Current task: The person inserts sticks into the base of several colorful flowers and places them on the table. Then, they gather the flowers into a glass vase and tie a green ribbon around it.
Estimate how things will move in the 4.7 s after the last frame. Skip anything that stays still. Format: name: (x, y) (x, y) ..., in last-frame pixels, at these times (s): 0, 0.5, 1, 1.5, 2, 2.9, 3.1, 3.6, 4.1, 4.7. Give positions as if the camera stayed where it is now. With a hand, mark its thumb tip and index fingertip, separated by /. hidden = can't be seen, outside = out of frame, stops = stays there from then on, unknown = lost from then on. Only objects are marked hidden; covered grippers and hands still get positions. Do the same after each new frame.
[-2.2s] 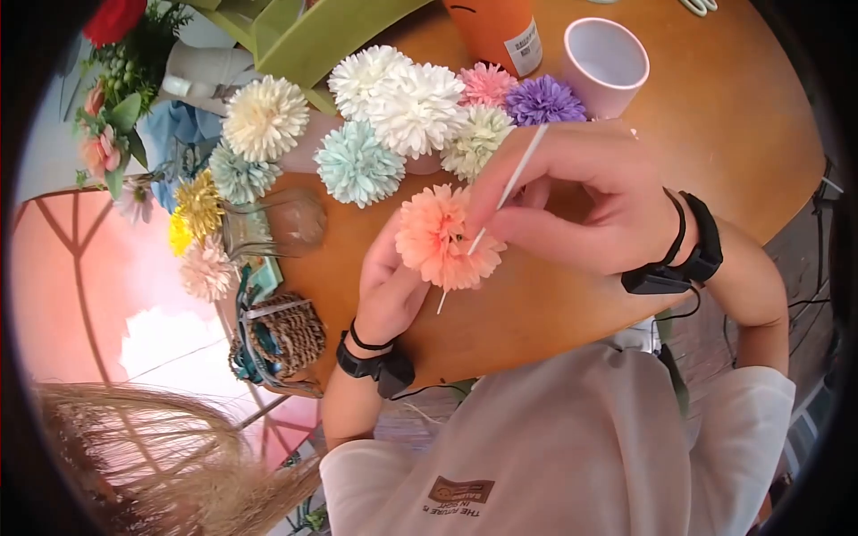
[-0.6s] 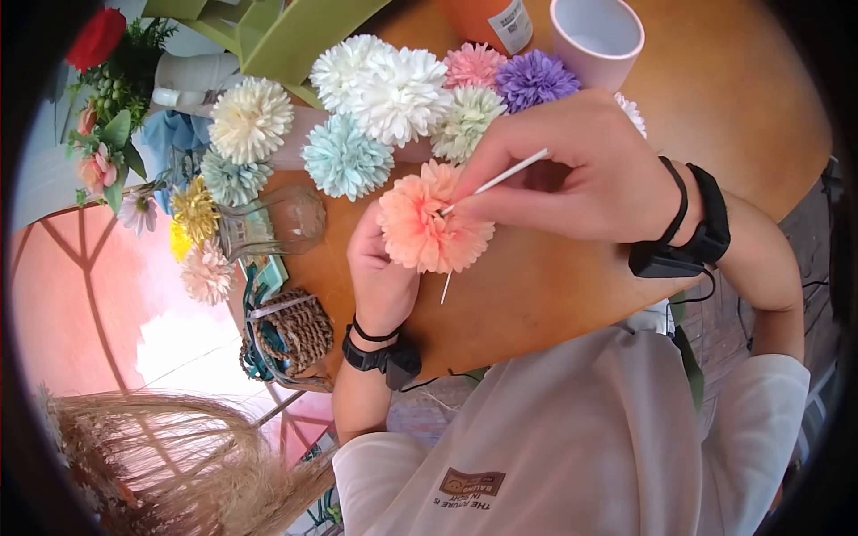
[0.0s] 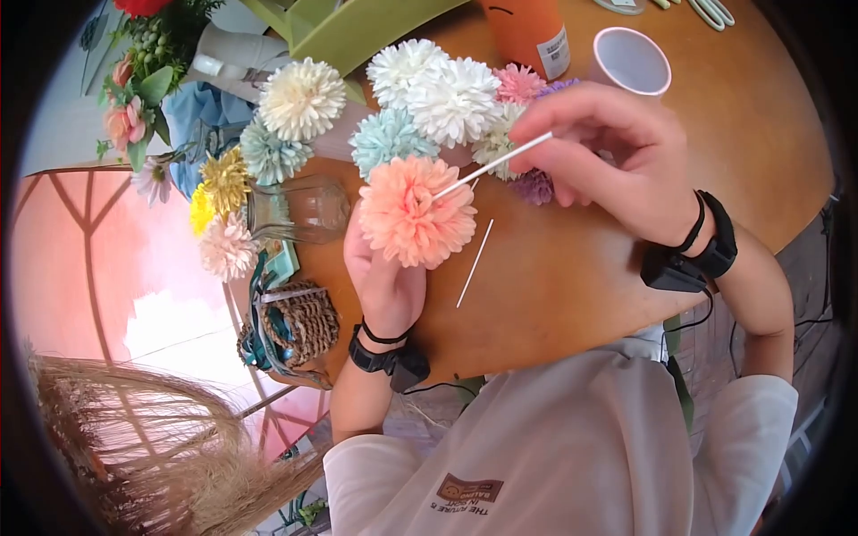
peach pompom flower: (417, 210) (421, 206) (422, 201) (430, 196) (447, 191) (437, 182) (437, 179) (427, 231) (424, 190) (542, 177)
thin white stick: (492, 166) (494, 160) (484, 165) (493, 163) (530, 150) (526, 139) (529, 137) (503, 197) (488, 246) (529, 224)
left hand: (375, 238)/(382, 170) (386, 228)/(394, 185) (383, 224)/(396, 174) (396, 223)/(398, 204) (401, 229)/(404, 205) (355, 224)/(372, 202) (344, 229)/(365, 202) (489, 258)/(501, 211) (459, 266)/(464, 260) (492, 288)/(491, 277)
right hand: (543, 153)/(519, 131) (537, 138)/(519, 117) (535, 147)/(512, 141) (533, 162)/(524, 161) (522, 172)/(518, 170) (529, 153)/(511, 151) (532, 149)/(514, 148) (509, 215)/(494, 214) (498, 258)/(485, 250) (520, 243)/(481, 151)

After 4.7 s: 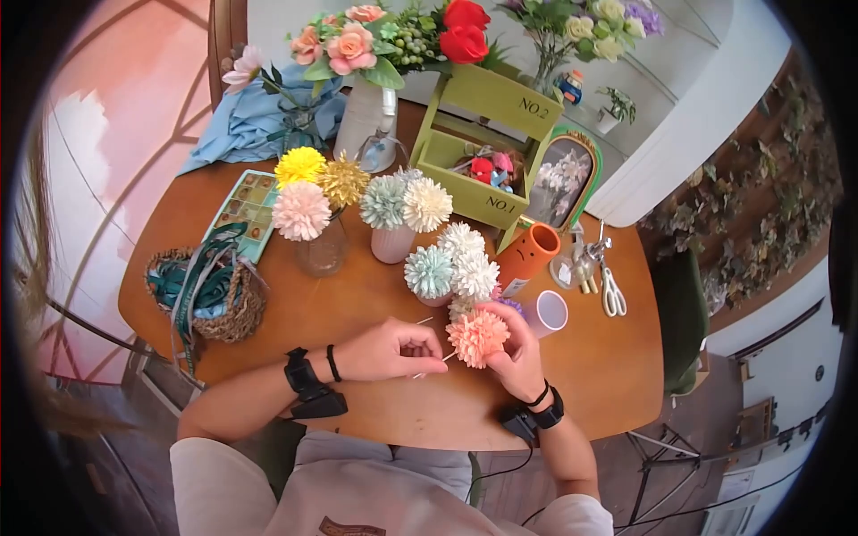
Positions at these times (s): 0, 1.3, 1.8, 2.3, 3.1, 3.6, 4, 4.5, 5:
peach pompom flower: (477, 336) (545, 216) stops
thin white stick: (446, 358) hidden hidden (547, 243) stops
thin white stick: (395, 366) (395, 366) (395, 366) (395, 366) (400, 368) (405, 356) (442, 343) hidden hidden
left hand: (441, 370)/(435, 366) (438, 338)/(431, 354) (434, 339)/(433, 352) (428, 338)/(426, 349) (414, 300)/(417, 339) (422, 314)/(422, 331) (429, 341)/(431, 349) (436, 341)/(429, 361) (430, 327)/(425, 346)
right hand: (473, 353)/(478, 305) (541, 266)/(539, 271) (442, 364)/(443, 374) (446, 364)/(436, 362) (443, 367)/(445, 365) (451, 359)/(452, 352) (470, 346)/(473, 342) (479, 351)/(465, 350) (523, 318)/(526, 314)

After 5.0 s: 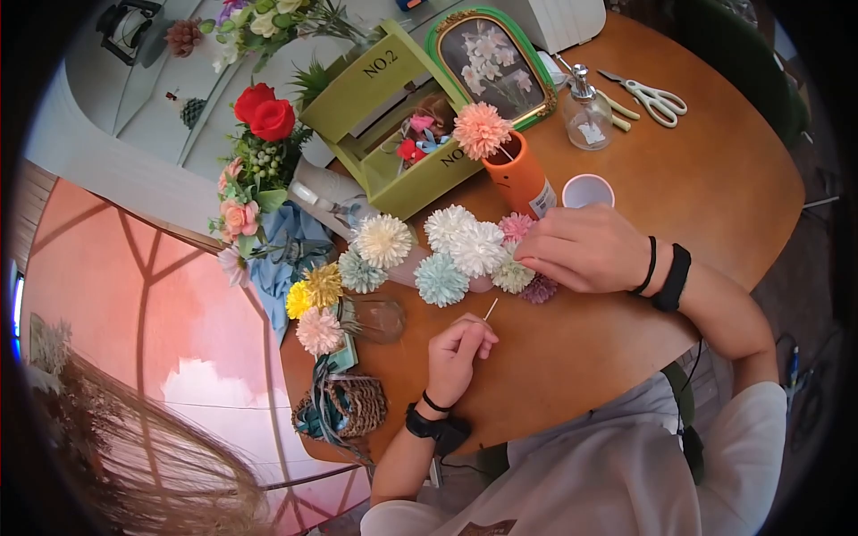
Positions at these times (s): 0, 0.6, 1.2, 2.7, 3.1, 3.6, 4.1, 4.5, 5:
pale green pompom flower: (511, 272) (515, 399) (495, 333) (488, 324) (487, 323) (492, 324) stops
left hand: (477, 324)/(492, 339) (521, 438)/(536, 364) (510, 353)/(487, 303) (482, 331)/(480, 302) (487, 333)/(477, 302) (492, 335)/(480, 303) unknown
right hand: (533, 261)/(531, 256) (539, 292)/(545, 288) (536, 333)/(546, 322) (534, 317)/(533, 311) (535, 319)/(537, 311) (539, 321)/(543, 316) (540, 323)/(546, 317) (541, 314)/(545, 308) (538, 313)/(541, 304)

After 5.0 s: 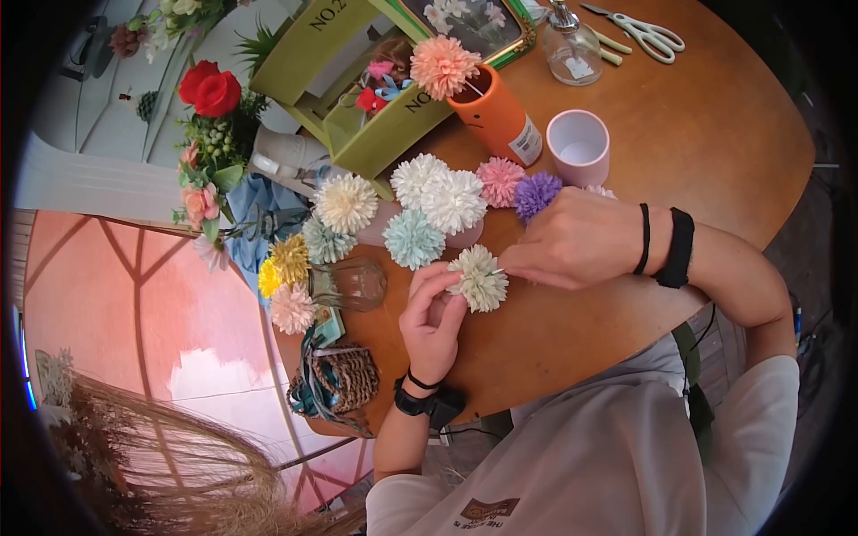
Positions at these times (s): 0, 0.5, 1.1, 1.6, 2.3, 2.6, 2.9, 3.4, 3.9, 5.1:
pale green pompom flower: (477, 279) (480, 283) (471, 268) (486, 252) (467, 248) (466, 237) (486, 244) outside (485, 61) (485, 61)
thin white stick: (499, 271) (501, 276) hidden hidden hidden (457, 307) (466, 310) (481, 52) hidden hidden
left hand: (462, 299)/(458, 276) (465, 303)/(466, 279) (451, 292)/(455, 270) (482, 304)/(487, 282) (474, 307)/(495, 298) (474, 305)/(500, 291) (486, 312)/(508, 301) (486, 313)/(504, 298) (486, 313)/(504, 300) (470, 294)/(487, 300)
right hand: (527, 272)/(530, 262) (528, 275)/(540, 266) (518, 271)/(524, 259) (514, 259)/(502, 252) (465, 297)/(454, 287) (455, 311)/(408, 235) (466, 304)/(421, 261) (422, 18)/outside (452, 31)/(453, 6) (570, 53)/(600, 79)

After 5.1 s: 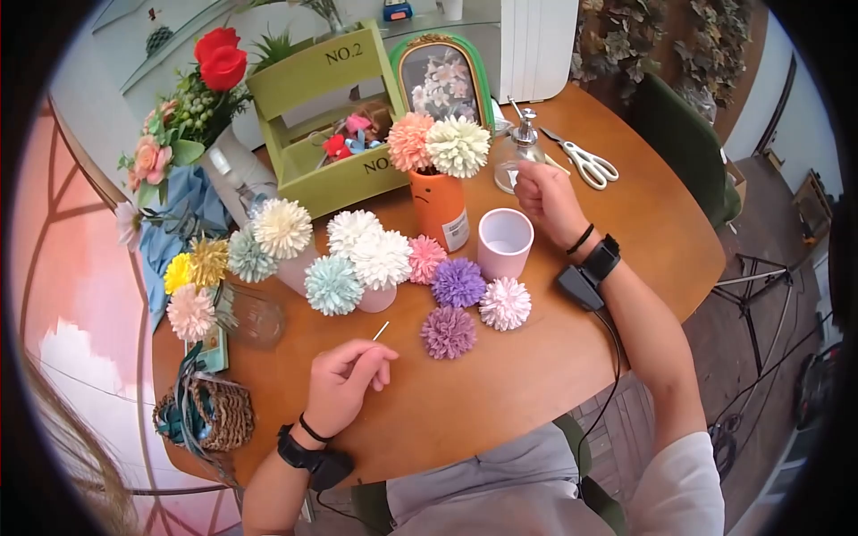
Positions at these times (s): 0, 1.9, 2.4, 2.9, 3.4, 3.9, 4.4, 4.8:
thin white stick: hidden hidden hidden (352, 362) (358, 366) (364, 365) (384, 349) (378, 370)
left hand: (377, 350)/(391, 360) (379, 353)/(395, 356) (376, 353)/(390, 356) (369, 369)/(346, 361) (360, 369)/(354, 363) (368, 366)/(363, 363) (375, 363)/(373, 358) (377, 365)/(378, 350)
right hand: (521, 162)/(538, 189) (518, 165)/(532, 190) (518, 166)/(529, 192) (518, 166)/(530, 191) (517, 164)/(533, 193) (522, 160)/(531, 189) (526, 150)/(541, 179) (499, 259)/(499, 269)

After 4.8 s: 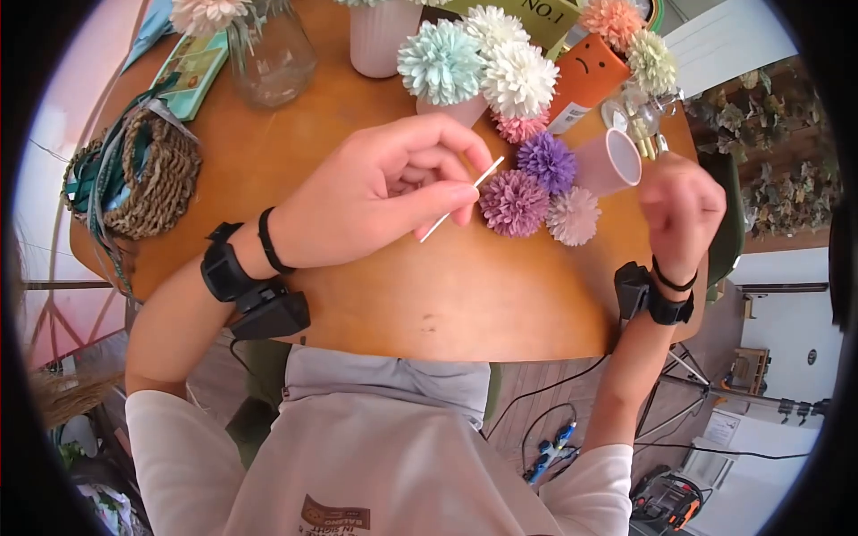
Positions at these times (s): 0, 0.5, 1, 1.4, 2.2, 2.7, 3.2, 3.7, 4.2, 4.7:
mauve pompom flower: (513, 202) (513, 202) (513, 202) (513, 202) (477, 195) (441, 191) (446, 174) (448, 182) (443, 181) (478, 172)
thin white stick: (461, 200) (476, 228) (516, 207) (577, 138) (546, 171) (524, 194) (536, 190) (524, 201) (523, 203) (533, 186)
left hand: (464, 191)/(477, 172) (459, 237)/(457, 213) (465, 225)/(468, 229) (454, 218)/(463, 217) (454, 228)/(505, 178) (448, 217)/(475, 181) (460, 166)/(460, 128) (462, 183)/(458, 136) (452, 194)/(458, 139) (457, 176)/(462, 124)
right hand: (660, 180)/(646, 187) (502, 230)/(497, 219) (521, 216)/(514, 206) (588, 157)/(565, 149) (536, 220)/(538, 212) (550, 209)/(551, 207) (556, 207)/(557, 199) (545, 217)/(546, 210) (550, 219)/(548, 219) (555, 205)/(557, 210)

